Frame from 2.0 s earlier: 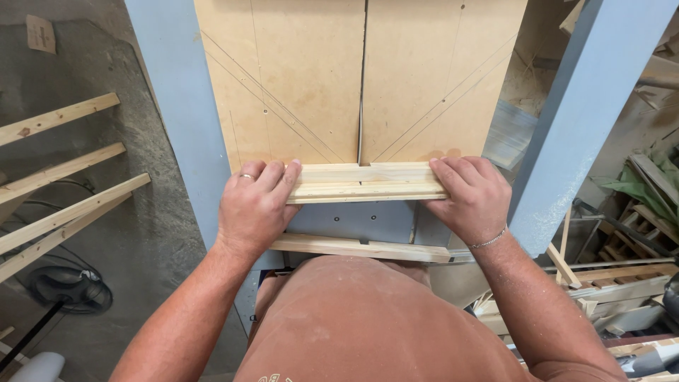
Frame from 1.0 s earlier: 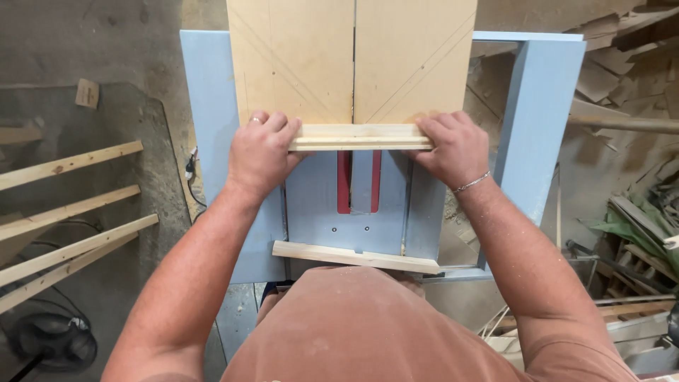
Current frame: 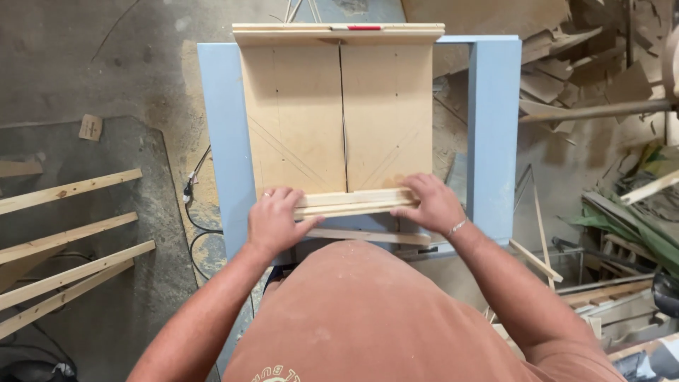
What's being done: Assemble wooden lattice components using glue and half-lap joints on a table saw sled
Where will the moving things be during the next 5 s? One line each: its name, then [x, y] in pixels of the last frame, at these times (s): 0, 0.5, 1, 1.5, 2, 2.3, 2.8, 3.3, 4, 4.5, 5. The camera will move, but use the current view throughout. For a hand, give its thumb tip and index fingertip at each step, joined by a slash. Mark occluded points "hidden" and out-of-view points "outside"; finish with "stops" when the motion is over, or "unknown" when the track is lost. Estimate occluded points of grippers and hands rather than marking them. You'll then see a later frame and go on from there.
notched pine strip: [350, 197] [326, 200] [284, 181] [304, 212] [325, 218] [312, 232] [329, 241] [336, 247] [329, 229] [345, 234] [339, 241]
notched pine strip: [355, 236] [355, 236] [355, 239] [361, 239] [339, 250] [342, 266] [330, 271] [325, 273] [334, 255] [334, 274] [354, 211]
left hand: [321, 218]/[302, 195] [315, 223]/[302, 209] [269, 238]/[268, 233] [280, 282]/[284, 245] [319, 272]/[314, 269] [315, 298]/[294, 298] [339, 314]/[331, 310] [343, 310]/[324, 293] [337, 309]/[333, 286] [327, 280]/[323, 270] [354, 270]/[345, 263]
right hand: [392, 214]/[400, 186] [371, 216]/[383, 201] [348, 250]/[354, 241] [361, 256]/[362, 242] [341, 279]/[343, 256] [373, 301]/[372, 284] [352, 307]/[357, 284] [352, 307]/[356, 288] [349, 280]/[363, 288] [359, 318]/[362, 286] [391, 232]/[395, 216]

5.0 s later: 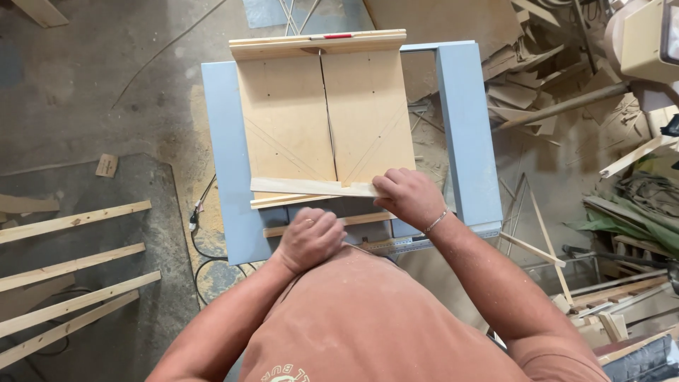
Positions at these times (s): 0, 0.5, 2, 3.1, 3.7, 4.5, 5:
plywood crosscut sled: [326, 115] [326, 115] [326, 89] [323, 80] [320, 62] [321, 65] [325, 125]
notched pine strip: [342, 189] [342, 178] [337, 145] [335, 142] [331, 121] [335, 137] [337, 195]
left hand: [342, 234]/[335, 230] [315, 188]/[309, 176] [310, 154]/[292, 144] [307, 151]/[290, 140] [304, 132]/[286, 119] [306, 154]/[287, 146] [310, 206]/[292, 192]
right hand: [376, 202]/[377, 184] [369, 178]/[375, 173] [387, 151]/[379, 140] [386, 147]/[378, 135] [383, 129]/[374, 114] [382, 147]/[376, 130] [378, 193]/[382, 182]

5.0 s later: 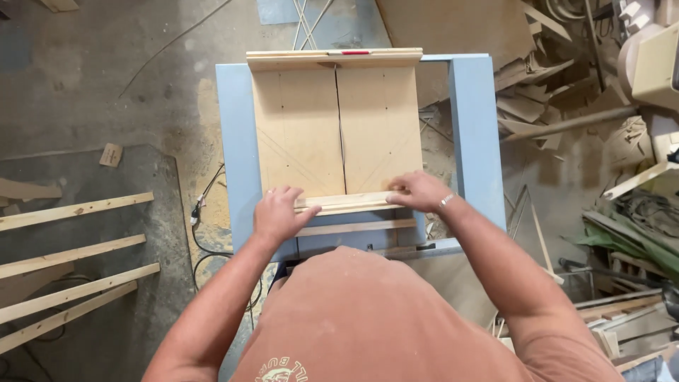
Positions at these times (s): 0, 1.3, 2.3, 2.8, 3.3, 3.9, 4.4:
notched pine strip: [345, 227] [366, 244] [337, 194] [340, 213] [341, 221] [264, 217] [181, 306]
notched pine strip: [346, 199] [289, 187] [330, 194] [338, 211] [341, 222] [261, 219] [178, 312]
left hand: [319, 209]/[301, 194] [273, 243]/[288, 221] [318, 239]/[310, 204] [321, 250]/[316, 215] [325, 261]/[322, 228] [265, 232]/[264, 226] [181, 318]/[184, 315]
right hand: [387, 200]/[391, 188] [383, 257]/[388, 249] [347, 216]/[352, 202] [340, 240]/[352, 224] [343, 242]/[356, 245] [356, 237]/[353, 217] [317, 315]/[315, 305]

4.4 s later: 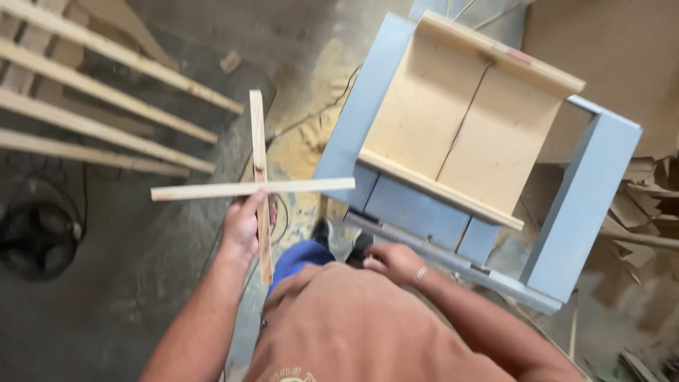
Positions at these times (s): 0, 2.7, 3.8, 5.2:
notched pine strip: [260, 188] [367, 185] [458, 171] [511, 198]
notched pine strip: [261, 188] [379, 186] [460, 172] [520, 197]
left hand: [263, 193]/[261, 195] [385, 200]/[375, 188] [438, 187]/[451, 184] [510, 213]/[494, 203]

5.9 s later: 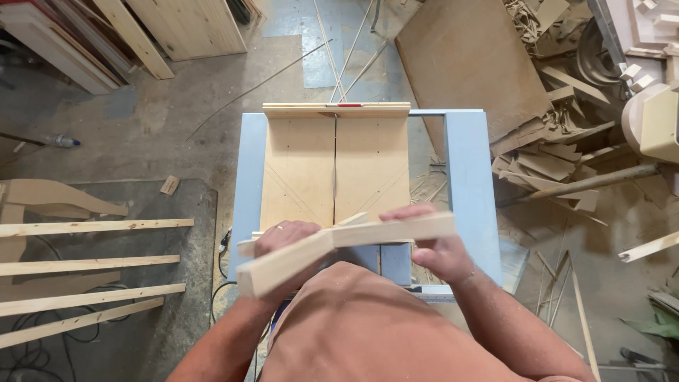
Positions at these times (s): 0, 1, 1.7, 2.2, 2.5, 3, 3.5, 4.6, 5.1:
plywood crosscut sled: [336, 170] [334, 155] [332, 140] [315, 142] stops
notched pine strip: [324, 243] [228, 233] [241, 239] [234, 233] [233, 233] [234, 232] [225, 229] [208, 217] [200, 218]
notched pine strip: [339, 236] [228, 231] [241, 239] [234, 233] [233, 233] [235, 232] [226, 229] [209, 217] [201, 217]
left hand: [325, 238]/[317, 231] [229, 232]/[242, 243] [237, 240]/[241, 247] [231, 243]/[225, 239] [229, 255]/[218, 230] [230, 260]/[217, 248] [225, 249]/[215, 248] [205, 233]/[213, 228] [196, 220]/[203, 236]
right hand: [408, 254]/[398, 220] [376, 226]/[377, 214] [373, 208]/[378, 195] [289, 257]/[286, 238] [263, 261]/[255, 237] [270, 247]/[268, 228] [227, 258]/[228, 234] [262, 301]/[251, 289] [281, 301]/[287, 294]

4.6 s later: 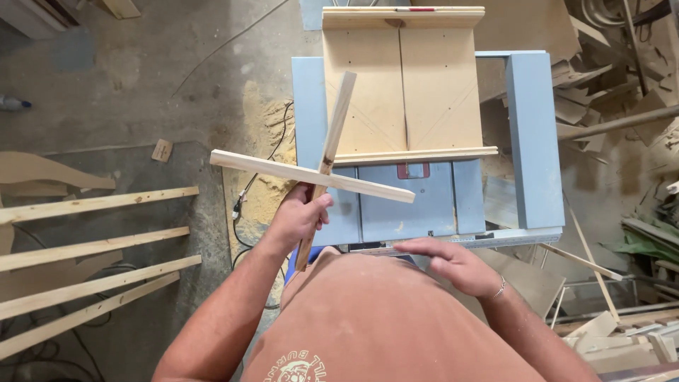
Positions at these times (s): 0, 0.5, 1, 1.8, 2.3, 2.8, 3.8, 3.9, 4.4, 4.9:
notched pine strip: [321, 178] [335, 179] [370, 200] [394, 193] [390, 252] [380, 289] [364, 313] [363, 313] [364, 305] [357, 296]
notched pine strip: [323, 178] [337, 178] [364, 203] [390, 192] [390, 252] [380, 289] [369, 310] [369, 310] [370, 301] [361, 292]
left hand: [327, 196]/[324, 191] [335, 182]/[338, 199] [360, 210]/[353, 198] [390, 202]/[375, 180] [391, 264]/[386, 240] [384, 304]/[386, 267] [375, 292]/[373, 278] [375, 293]/[372, 278] [376, 313]/[377, 276] [364, 315]/[364, 267]
right hand: [427, 260]/[399, 249] [409, 258]/[403, 250] [425, 231]/[419, 214] [402, 232]/[399, 200] [395, 271]/[401, 233] [405, 309]/[401, 269] [389, 320]/[387, 300] [391, 317]/[386, 299] [396, 299]/[383, 287] [387, 299]/[380, 284]

